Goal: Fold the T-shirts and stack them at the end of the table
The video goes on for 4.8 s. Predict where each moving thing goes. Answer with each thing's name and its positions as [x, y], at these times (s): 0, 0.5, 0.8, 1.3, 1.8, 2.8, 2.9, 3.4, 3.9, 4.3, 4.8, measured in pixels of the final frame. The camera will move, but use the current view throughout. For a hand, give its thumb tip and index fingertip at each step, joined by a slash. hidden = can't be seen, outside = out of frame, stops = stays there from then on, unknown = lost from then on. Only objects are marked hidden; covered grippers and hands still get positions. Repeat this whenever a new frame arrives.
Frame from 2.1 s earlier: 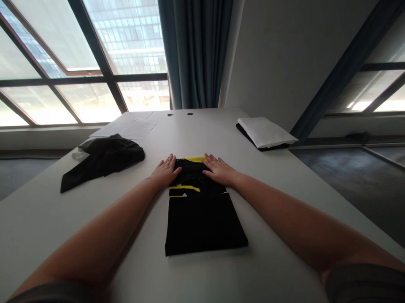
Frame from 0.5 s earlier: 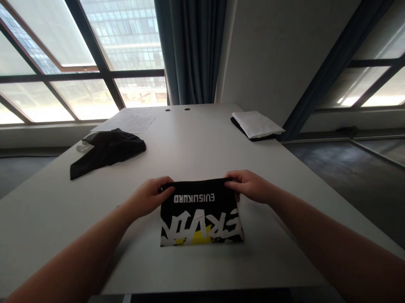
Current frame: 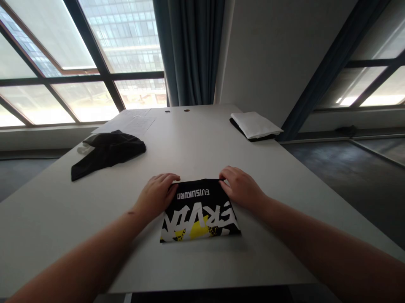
black T-shirt with white and yellow print: [199, 211] [203, 206] [196, 207] [199, 209] [199, 221] [211, 189] [217, 164] [251, 99] [256, 122] [254, 122] [258, 124]
left hand: [178, 187]/[180, 183] [199, 204]/[198, 184] [191, 194]/[194, 180] [180, 189]/[185, 180] [191, 194]/[192, 185] [177, 187]/[180, 189] [176, 187]/[178, 188] [175, 186]/[178, 188] [175, 186]/[177, 188] [174, 187]/[178, 188] [134, 157]/[124, 145]
right hand: [221, 182]/[220, 183] [222, 181]/[218, 179] [203, 203]/[199, 183] [216, 187]/[216, 179] [210, 186]/[212, 182] [227, 175]/[209, 160] [231, 156]/[213, 142] [255, 107]/[268, 96] [257, 130]/[268, 125] [247, 134]/[258, 129] [230, 156]/[233, 144]

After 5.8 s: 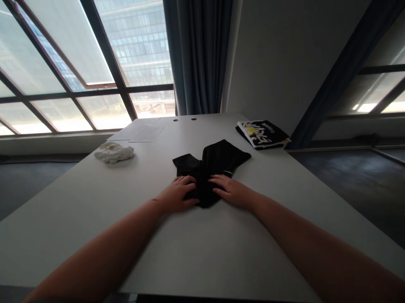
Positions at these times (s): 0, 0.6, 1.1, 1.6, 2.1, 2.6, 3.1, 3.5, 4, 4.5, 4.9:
black Nike T-shirt: [209, 171] [202, 165] [201, 174] [214, 189] [218, 183] [218, 194] [201, 212] [205, 208] [204, 221] [206, 226] [205, 241]
left hand: [198, 203]/[197, 194] [169, 170]/[168, 168] [183, 202]/[186, 185] [168, 183]/[173, 173] [174, 189]/[178, 188] [181, 194]/[175, 200] [162, 183]/[157, 180] [171, 183]/[167, 174] [177, 187]/[176, 175] [182, 189]/[180, 189] [182, 186]/[184, 178]
right hand: [213, 190]/[207, 182] [234, 173]/[231, 175] [225, 180]/[220, 180] [230, 176]/[229, 178] [217, 189]/[213, 180] [215, 248]/[206, 242] [222, 195]/[215, 185] [236, 195]/[239, 190] [218, 200]/[215, 202] [224, 200]/[220, 193] [217, 197]/[212, 188]

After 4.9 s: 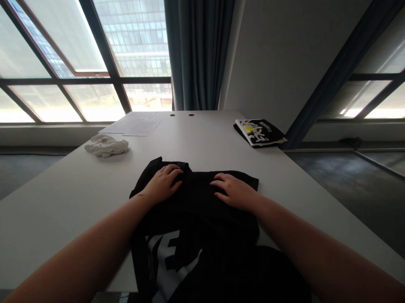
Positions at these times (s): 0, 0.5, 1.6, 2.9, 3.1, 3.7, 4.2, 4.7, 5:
black Nike T-shirt: [202, 237] [201, 239] [200, 239] [202, 234] [196, 227] [195, 223] stops
left hand: [180, 182]/[182, 174] [175, 179]/[173, 175] [169, 172]/[164, 168] [195, 177]/[197, 166] [189, 172]/[191, 162] [186, 170]/[187, 160] [153, 172]/[145, 163] [121, 178]/[114, 174] [120, 177]/[114, 172]
right hand: [215, 193]/[210, 184] [219, 191]/[215, 182] [235, 171]/[232, 167] [219, 200]/[226, 202] [229, 183]/[238, 188] [227, 178]/[227, 166] [234, 169]/[234, 161] stops

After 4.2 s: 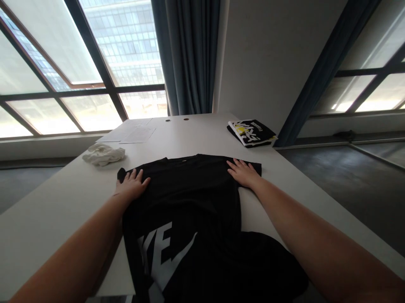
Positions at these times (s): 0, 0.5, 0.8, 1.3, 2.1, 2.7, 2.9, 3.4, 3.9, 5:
black Nike T-shirt: [193, 226] [192, 225] [193, 225] [193, 224] [187, 220] [188, 221] [189, 219] [192, 220] [201, 218] [199, 217]
left hand: [149, 177]/[141, 169] [119, 186]/[111, 182] [118, 184]/[112, 180] [123, 175]/[119, 176] [121, 175]/[117, 170] [152, 181]/[151, 169] [155, 180]/[152, 169] [151, 186]/[145, 176] [159, 186]/[160, 176] [169, 168]/[168, 160]
right hand: [228, 169]/[228, 161] [229, 171]/[229, 162] [230, 171]/[229, 163] [231, 171]/[232, 162] [222, 179]/[219, 171] [221, 181]/[217, 172] [222, 176]/[218, 168] [238, 169]/[237, 162] [247, 167]/[257, 165] [249, 161]/[253, 148]

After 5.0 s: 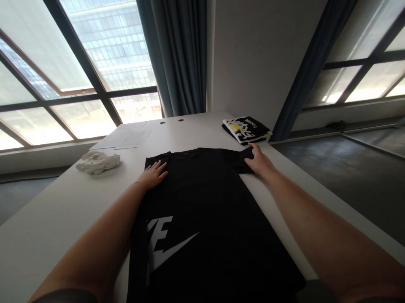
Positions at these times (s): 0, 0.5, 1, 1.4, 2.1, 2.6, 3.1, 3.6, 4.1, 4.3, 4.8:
left hand: [166, 171]/[165, 163] [165, 168]/[165, 161] [167, 170]/[164, 162] [168, 171]/[166, 163] [164, 175]/[165, 173] [169, 176]/[164, 175] [170, 176]/[169, 177] [165, 168]/[161, 161] [160, 164]/[155, 158] [161, 165]/[159, 159] [176, 173]/[173, 164]
right hand: [246, 159]/[249, 146] [241, 159]/[238, 148] [221, 175]/[218, 164] [217, 171]/[216, 168] [204, 169]/[202, 167] [208, 170]/[203, 164] [205, 171]/[202, 171] [208, 166]/[209, 157] [210, 158]/[211, 150] [210, 158]/[213, 150] [200, 169]/[199, 159]

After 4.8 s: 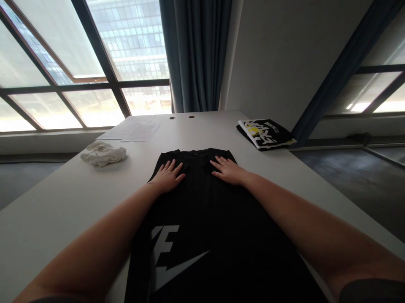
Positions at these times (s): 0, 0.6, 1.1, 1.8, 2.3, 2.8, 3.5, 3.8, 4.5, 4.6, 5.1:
black Nike T-shirt: [206, 224] [207, 222] [204, 210] [203, 227] [203, 238] [204, 233] [198, 223] [195, 216] [180, 220] [191, 217] [205, 220]
left hand: [184, 175]/[181, 163] [189, 178]/[189, 165] [188, 165]/[189, 155] [143, 230]/[139, 231] [104, 287]/[101, 289] [122, 280]/[129, 248] [99, 270]/[100, 259] [89, 284]/[92, 285] outside/[83, 301] outside outside
right hand: [211, 173]/[210, 161] [209, 175]/[203, 165] [205, 163]/[202, 155] [221, 209]/[212, 192] [220, 208]/[212, 190] [223, 210]/[213, 192] [200, 178]/[199, 175] [157, 153]/[160, 152] unknown

